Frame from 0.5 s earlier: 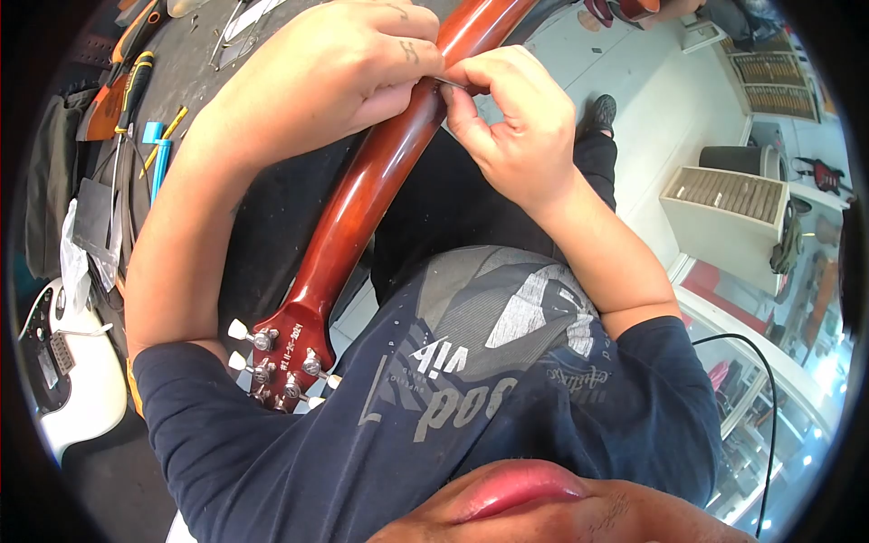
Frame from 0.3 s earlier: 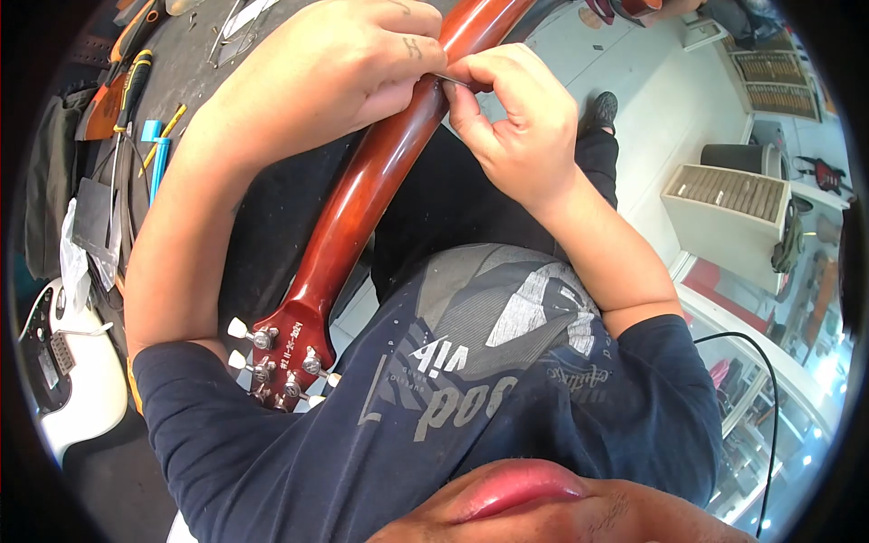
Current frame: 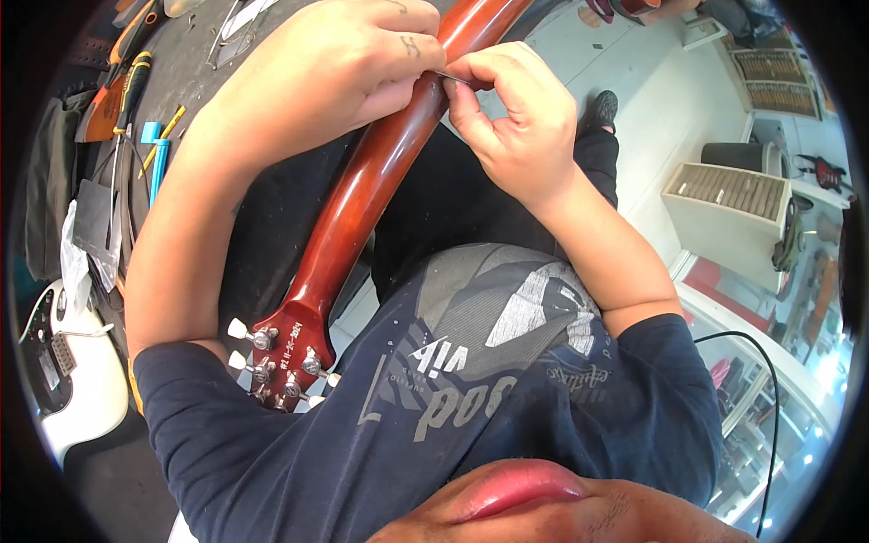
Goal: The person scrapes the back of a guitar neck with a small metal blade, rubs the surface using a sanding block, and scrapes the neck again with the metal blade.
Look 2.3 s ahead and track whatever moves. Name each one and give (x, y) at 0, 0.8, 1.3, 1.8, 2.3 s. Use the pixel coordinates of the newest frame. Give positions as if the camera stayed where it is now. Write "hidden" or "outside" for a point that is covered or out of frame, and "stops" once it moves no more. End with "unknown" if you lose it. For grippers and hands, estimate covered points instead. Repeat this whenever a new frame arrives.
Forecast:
small metal blade: (451, 76) (444, 92) (449, 84) (443, 97) (456, 86)

